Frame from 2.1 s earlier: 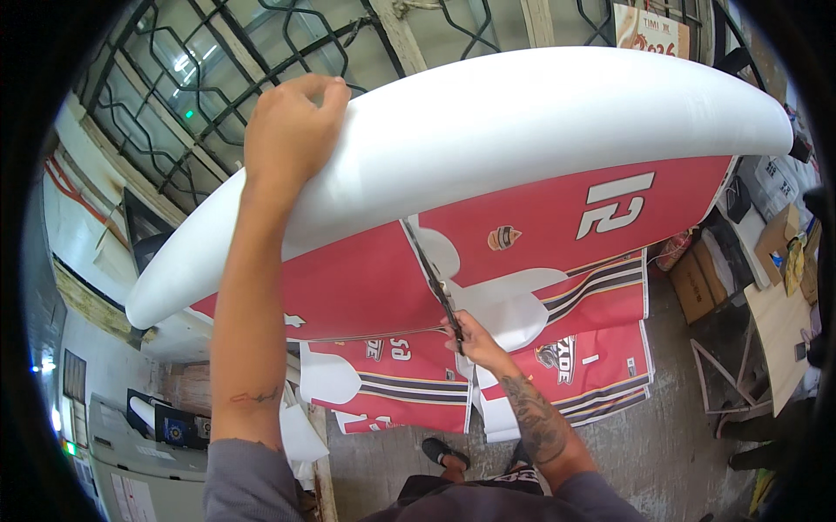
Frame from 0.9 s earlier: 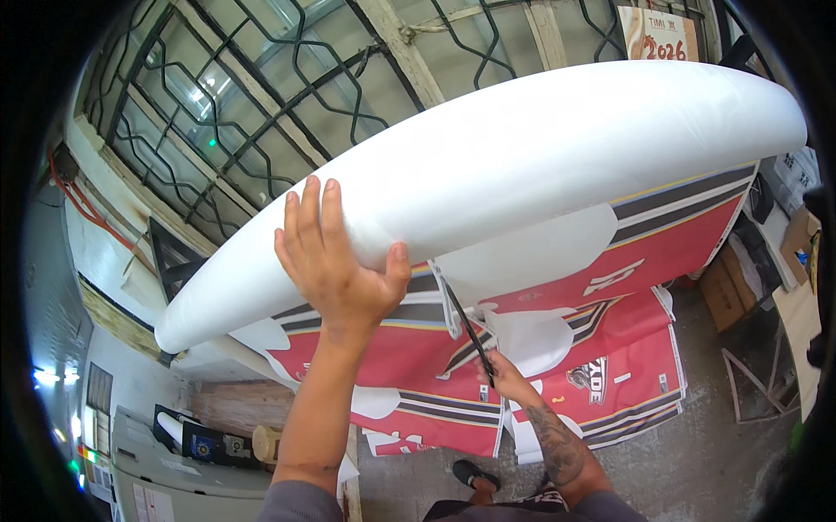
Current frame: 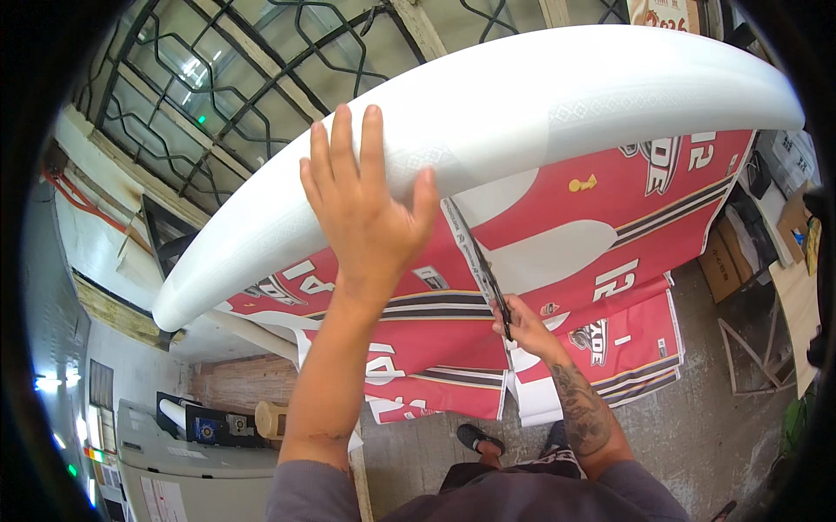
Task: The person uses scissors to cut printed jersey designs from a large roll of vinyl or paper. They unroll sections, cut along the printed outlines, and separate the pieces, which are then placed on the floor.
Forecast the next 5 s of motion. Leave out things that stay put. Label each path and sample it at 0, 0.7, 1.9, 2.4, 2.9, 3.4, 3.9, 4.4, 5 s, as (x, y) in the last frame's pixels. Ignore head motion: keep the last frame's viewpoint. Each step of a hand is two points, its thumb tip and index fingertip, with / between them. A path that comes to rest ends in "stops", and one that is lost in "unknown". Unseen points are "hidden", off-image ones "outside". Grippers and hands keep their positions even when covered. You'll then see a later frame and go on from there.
black scissors: (495, 290) (495, 303) (487, 284) (513, 232) (477, 232) (414, 250) (413, 255) (345, 283) (237, 318)
large white paper roll: (464, 124) (461, 117) (453, 112) (357, 116) stops
paper sheet with red number 14 jersey prints: (411, 320) (411, 320) (411, 320) (351, 359) (349, 376) (328, 390) (326, 390) (302, 400) (302, 417)
left hand: (424, 166)/(378, 108) (363, 73)/(345, 76) (391, 103)/(341, 67) (462, 292)/(464, 289) (476, 256)/(438, 264) (410, 284)/(390, 308) (421, 319)/(421, 323) (459, 368)/(455, 370) (470, 458)/(475, 448)
right hand: (495, 329)/(493, 307) (490, 341)/(490, 324) (493, 330)/(489, 312) (546, 255)/(541, 249) (515, 245)/(516, 236) (438, 259)/(451, 255) (441, 266)/(451, 260) (363, 294)/(372, 283) (247, 324)/(260, 313)

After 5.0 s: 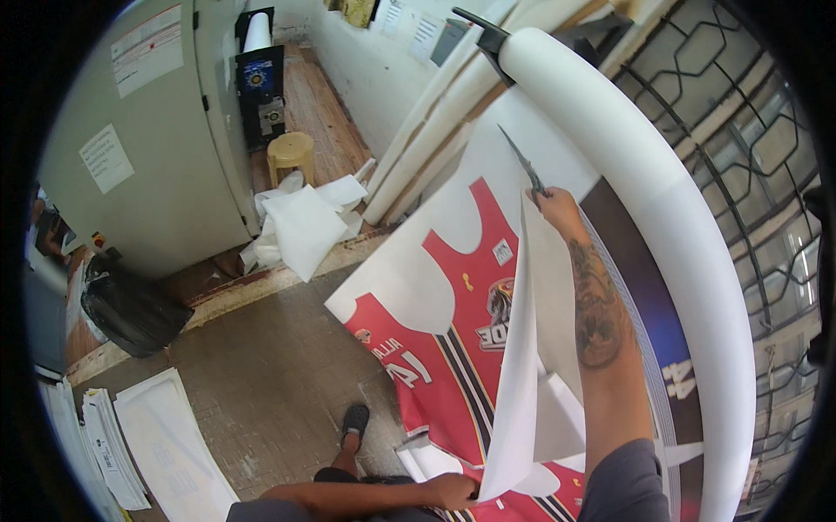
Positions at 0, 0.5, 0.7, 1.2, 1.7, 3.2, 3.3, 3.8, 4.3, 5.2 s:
black scissors: (529, 170) (442, 343) (431, 471) outside hidden outside outside outside outside (656, 452)
paper sheet with red number 14 jersey prints: (451, 320) (431, 330) (427, 333) (390, 366) (400, 422) outside stops
paper sheet with red number 12 jersey prints: (549, 483) (549, 483) (549, 483) (549, 483) (549, 483) (549, 483) (549, 483) (568, 469) (571, 481) (560, 468)
left hand: (475, 504)/(474, 496) (351, 417)/(349, 416) (305, 406)/(303, 403) (279, 397)/(276, 394) (325, 426)/(318, 418) outside outside outside outside outside
right hand: (528, 190)/(540, 206) (454, 364)/(449, 358) (434, 498)/(440, 497) outside outside outside outside outside outside (648, 469)/(648, 464)

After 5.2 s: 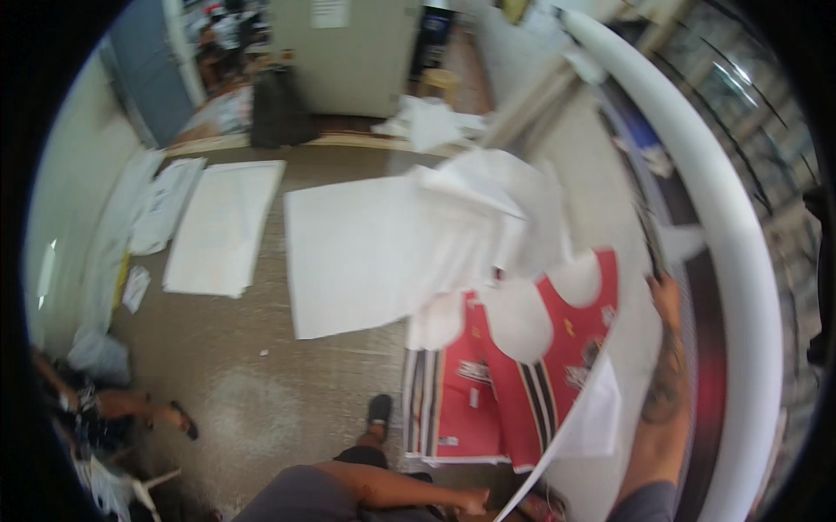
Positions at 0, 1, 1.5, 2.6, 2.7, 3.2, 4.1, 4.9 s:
black scissors: (652, 248) (360, 335) (352, 318) (301, 343) (279, 320) (271, 228) (267, 302) (261, 294)
paper sheet with red number 14 jersey prints: (405, 241) (405, 241) (356, 279) (298, 219) (286, 211) (275, 223) (290, 221) (293, 233)
paper sheet with red number 12 jersey prints: (555, 359) (502, 376) stops
left hand: (482, 513)/(482, 504) (297, 359)/(295, 362) (316, 334)/(297, 345) (211, 232)/(201, 227) (201, 261)/(191, 260) (198, 281)/(193, 277) (217, 269)/(215, 254) (250, 282)/(251, 280)
right hand: (648, 277)/(649, 284) (359, 356)/(359, 360) (332, 345)/(346, 339) (298, 348)/(290, 352) (272, 329)/(268, 333) (266, 240)/(267, 247) (259, 324)/(259, 330) (256, 307)/(255, 310)

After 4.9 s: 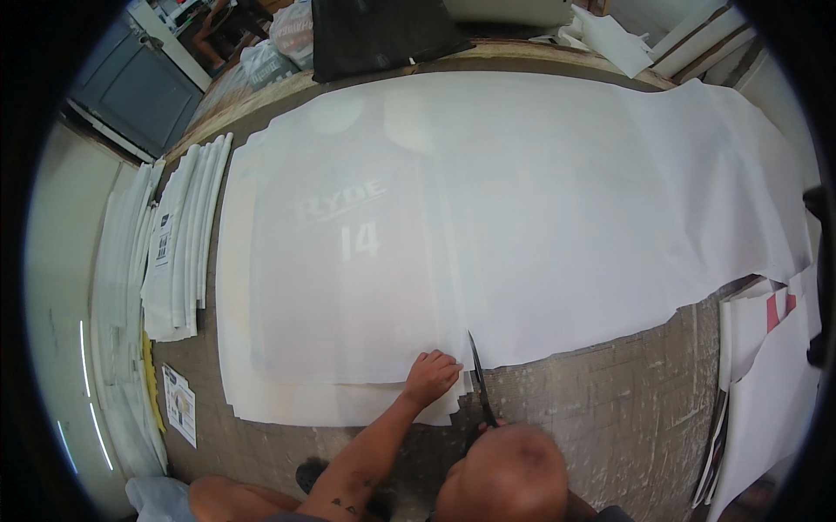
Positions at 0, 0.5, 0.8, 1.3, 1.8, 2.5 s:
black scissors: (481, 385) (455, 209) (452, 104) (466, 233) (446, 139) (521, 339)
paper sheet with red number 14 jersey prints: (503, 228) (479, 246) (475, 242) (479, 253) (482, 238) (468, 235)
left hand: (457, 373)/(459, 368) (472, 442)/(480, 437) (460, 464)/(468, 457) (457, 468)/(467, 457) (456, 475)/(463, 471) (436, 419)/(437, 411)
right hand: (484, 418)/(479, 423) (461, 218)/(455, 237) (456, 112)/(447, 131) (483, 239)/(478, 262) (443, 141)/(443, 155) (548, 351)/(554, 337)

